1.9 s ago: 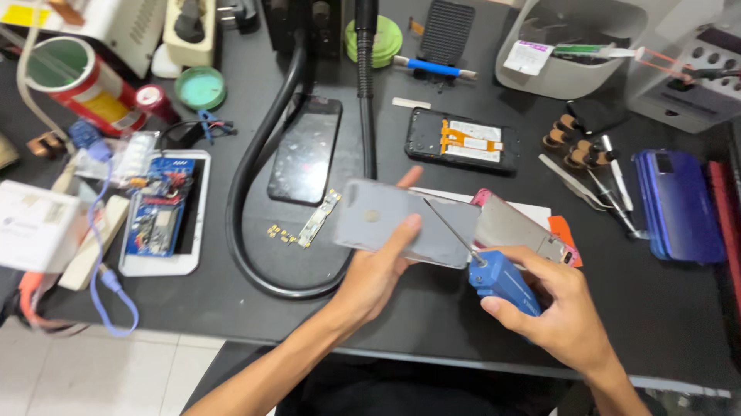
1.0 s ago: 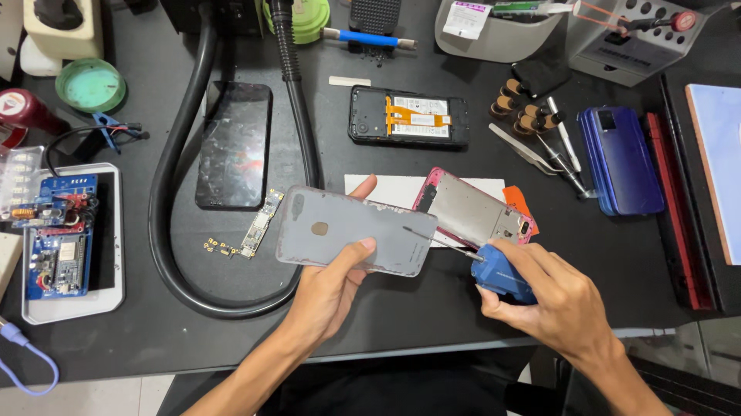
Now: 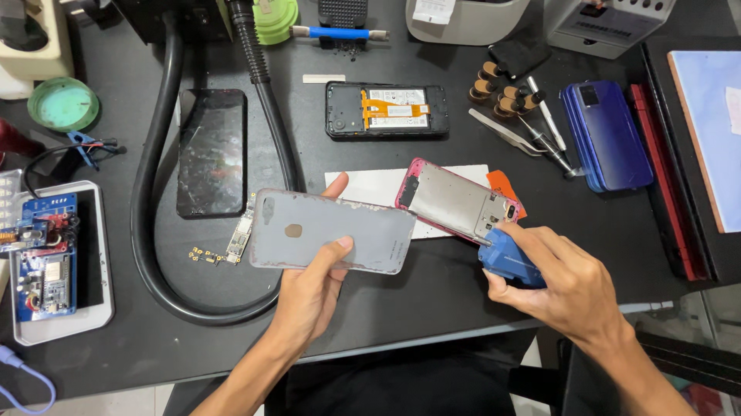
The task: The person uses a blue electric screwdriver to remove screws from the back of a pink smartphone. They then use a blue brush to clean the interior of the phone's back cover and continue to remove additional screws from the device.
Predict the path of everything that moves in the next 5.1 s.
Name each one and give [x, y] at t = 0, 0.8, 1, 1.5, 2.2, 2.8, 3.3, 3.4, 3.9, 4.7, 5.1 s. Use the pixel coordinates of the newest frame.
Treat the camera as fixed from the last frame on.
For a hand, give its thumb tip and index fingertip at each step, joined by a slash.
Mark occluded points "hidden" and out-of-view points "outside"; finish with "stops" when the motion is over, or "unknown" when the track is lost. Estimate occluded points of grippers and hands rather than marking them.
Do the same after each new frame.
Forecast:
blue electric screwdriver: [511, 259] [504, 265] [508, 264] [504, 272] [503, 272] [496, 273] [496, 274] [497, 274] [495, 281] [496, 283] [489, 285]
left hand: [350, 242]/[342, 180] [345, 246]/[336, 186] [346, 244]/[336, 183] [345, 240]/[333, 179] [342, 239]/[331, 178] [341, 240]/[328, 179] [341, 238]/[326, 179] [341, 237]/[326, 178] [339, 236]/[324, 178] stops
right hand: [489, 271]/[505, 226] [484, 282]/[497, 239] [488, 278]/[501, 236] [485, 288]/[496, 245] [483, 289]/[494, 244] [478, 293]/[486, 246] [479, 292]/[487, 247] [479, 294]/[486, 247] [476, 302]/[483, 255] [478, 303]/[484, 255] [470, 306]/[475, 257]

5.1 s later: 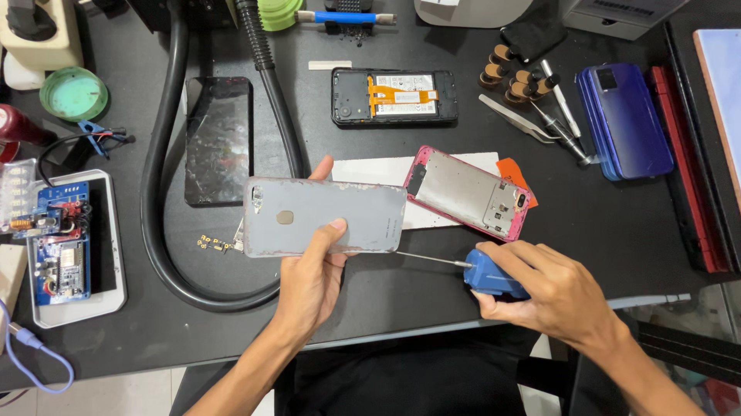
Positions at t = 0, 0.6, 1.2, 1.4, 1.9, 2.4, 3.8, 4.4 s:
gray phone back cover: [324, 217] [326, 216] [325, 216] [326, 215] [325, 215] [322, 214] [389, 222] [427, 205]
blue electric screwdriver: [497, 275] [493, 256] [489, 263] [479, 270] [458, 274] [457, 273] [535, 252] [548, 247]
left hand: [341, 224]/[325, 165] [343, 222]/[327, 163] [340, 222]/[324, 165] [340, 222]/[324, 165] [322, 208]/[325, 163] [310, 203]/[322, 161] [397, 202]/[425, 193] [440, 191]/[434, 189]
right hand: [476, 296]/[482, 247] [476, 278]/[485, 228] [469, 285]/[477, 235] [461, 292]/[465, 242] [441, 295]/[446, 245] [441, 294]/[446, 245] [513, 268]/[527, 221] [531, 263]/[544, 216]

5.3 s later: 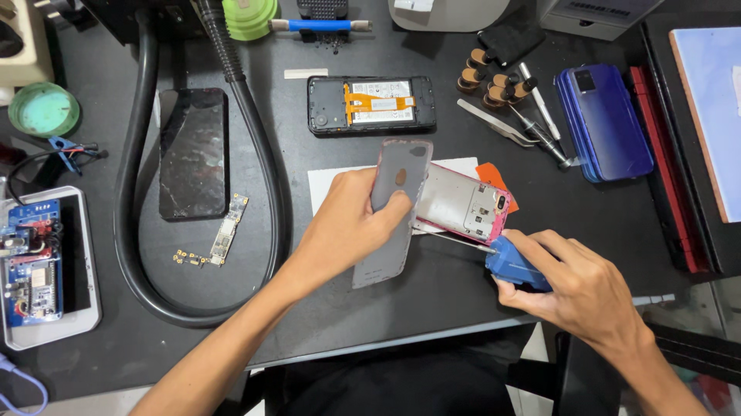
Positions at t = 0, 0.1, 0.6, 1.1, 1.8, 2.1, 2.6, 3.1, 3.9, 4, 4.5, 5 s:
gray phone back cover: [393, 215] [394, 215] [387, 212] [381, 206] [376, 181] [413, 194] [558, 184] [577, 195] stops
blue electric screwdriver: [519, 263] [520, 260] [516, 266] [511, 268] [614, 223] [610, 216] [696, 222] [681, 255] [618, 291] [614, 289] [581, 219] [523, 150]
left hand: [404, 196]/[397, 195] [403, 198]/[396, 197] [396, 193]/[390, 198] [386, 187]/[390, 185] [381, 161]/[392, 134] [413, 185]/[414, 159] [551, 193]/[547, 187] [615, 207]/[604, 176] [540, 277]/[520, 263] [533, 281]/[513, 267] [462, 222]/[453, 207] [393, 150]/[385, 128]
right hand: [504, 281]/[512, 233] [505, 281]/[515, 231] [498, 283]/[509, 232] [493, 288]/[503, 237] [583, 233]/[624, 182] [586, 225]/[617, 184] [663, 221]/[709, 186] [648, 267]/[670, 217] [605, 318]/[588, 261] [599, 318]/[581, 264] [569, 253]/[547, 200] [512, 182]/[498, 134]

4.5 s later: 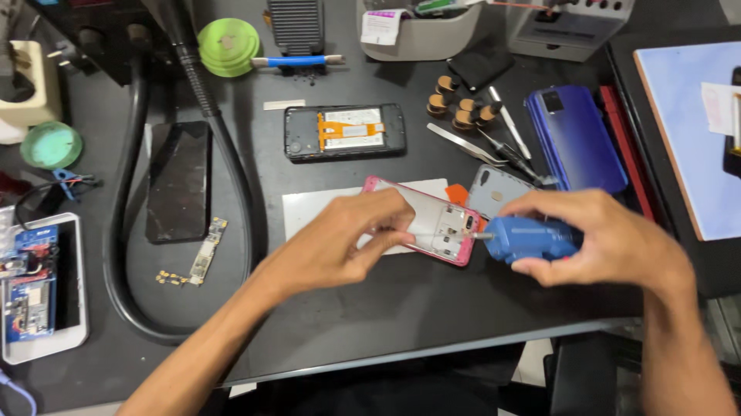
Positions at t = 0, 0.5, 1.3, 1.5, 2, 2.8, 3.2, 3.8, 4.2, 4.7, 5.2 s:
blue electric screwdriver: [530, 239] [469, 173] [473, 207] [481, 209] [483, 212] [535, 194] [470, 196] [452, 191] [447, 173] [459, 172] [444, 173]
left hand: [404, 244]/[394, 229] [339, 177]/[330, 158] [361, 209]/[352, 197] [363, 214]/[353, 200] [329, 216]/[349, 201] [300, 200]/[325, 187] [335, 191]/[334, 169] [347, 194]/[333, 186] [349, 191]/[334, 194] [338, 197]/[325, 202] [347, 194]/[340, 180]
right hand: [519, 273]/[499, 220] [460, 204]/[447, 159] [463, 221]/[442, 199] [467, 223]/[445, 203] [474, 229]/[443, 197] [509, 219]/[485, 184] [460, 217]/[445, 185] [437, 223]/[427, 172] [438, 198]/[428, 149] [448, 192]/[450, 141] [433, 194]/[433, 144]

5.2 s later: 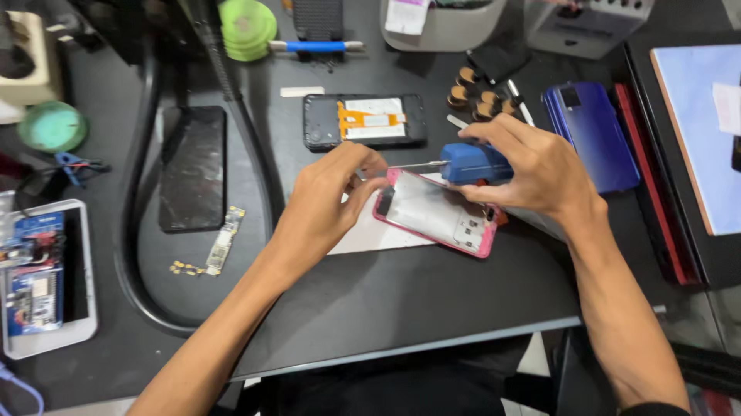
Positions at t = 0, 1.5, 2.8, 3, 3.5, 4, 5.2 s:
blue electric screwdriver: [477, 164] [572, 210] [502, 185] [505, 185] [514, 185] [533, 162] [488, 165]
left hand: [386, 184]/[378, 169] [422, 231]/[451, 218] [394, 172]/[387, 164] [394, 177]/[386, 175] [401, 183]/[387, 187] [337, 179]/[356, 156] [405, 227]/[406, 203]
right hand: [463, 185]/[467, 134] [576, 233]/[536, 198] [495, 208]/[480, 172] [500, 210]/[482, 174] [514, 215]/[493, 173] [511, 168]/[521, 146] [379, 94]/[386, 78]

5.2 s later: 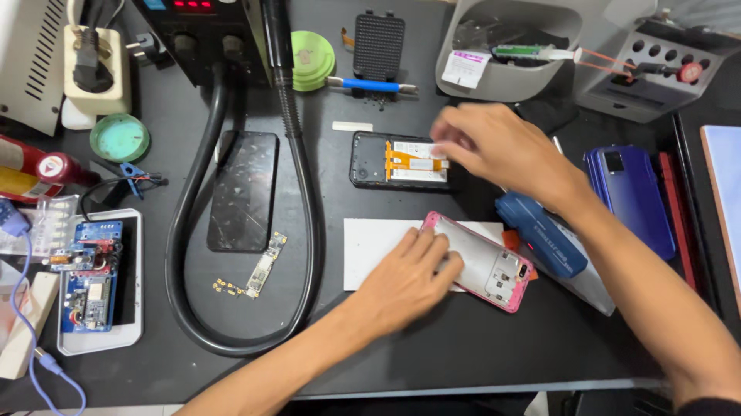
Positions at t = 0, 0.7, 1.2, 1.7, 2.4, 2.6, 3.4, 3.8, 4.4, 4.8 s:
pink smartphone: [475, 261] [472, 262] [467, 263] [468, 271] [462, 262] stops
blue double-ended brush: [372, 86] [365, 86] [428, 87] [519, 230] [495, 233] [469, 235] [460, 280] [455, 251] [453, 245] [453, 261]
left hand: [444, 279]/[448, 258] [460, 296]/[458, 234] [440, 287]/[427, 206] [423, 301]/[414, 238] [420, 302]/[404, 230] [418, 300]/[400, 233] stops
right hand: [436, 153]/[444, 138] [402, 89]/[388, 72] [444, 112]/[446, 80] [493, 245]/[494, 235] [470, 243]/[467, 232] [440, 245]/[438, 234] [419, 276]/[416, 272] [428, 258]/[421, 260] [423, 251]/[417, 254] [429, 262]/[417, 255]

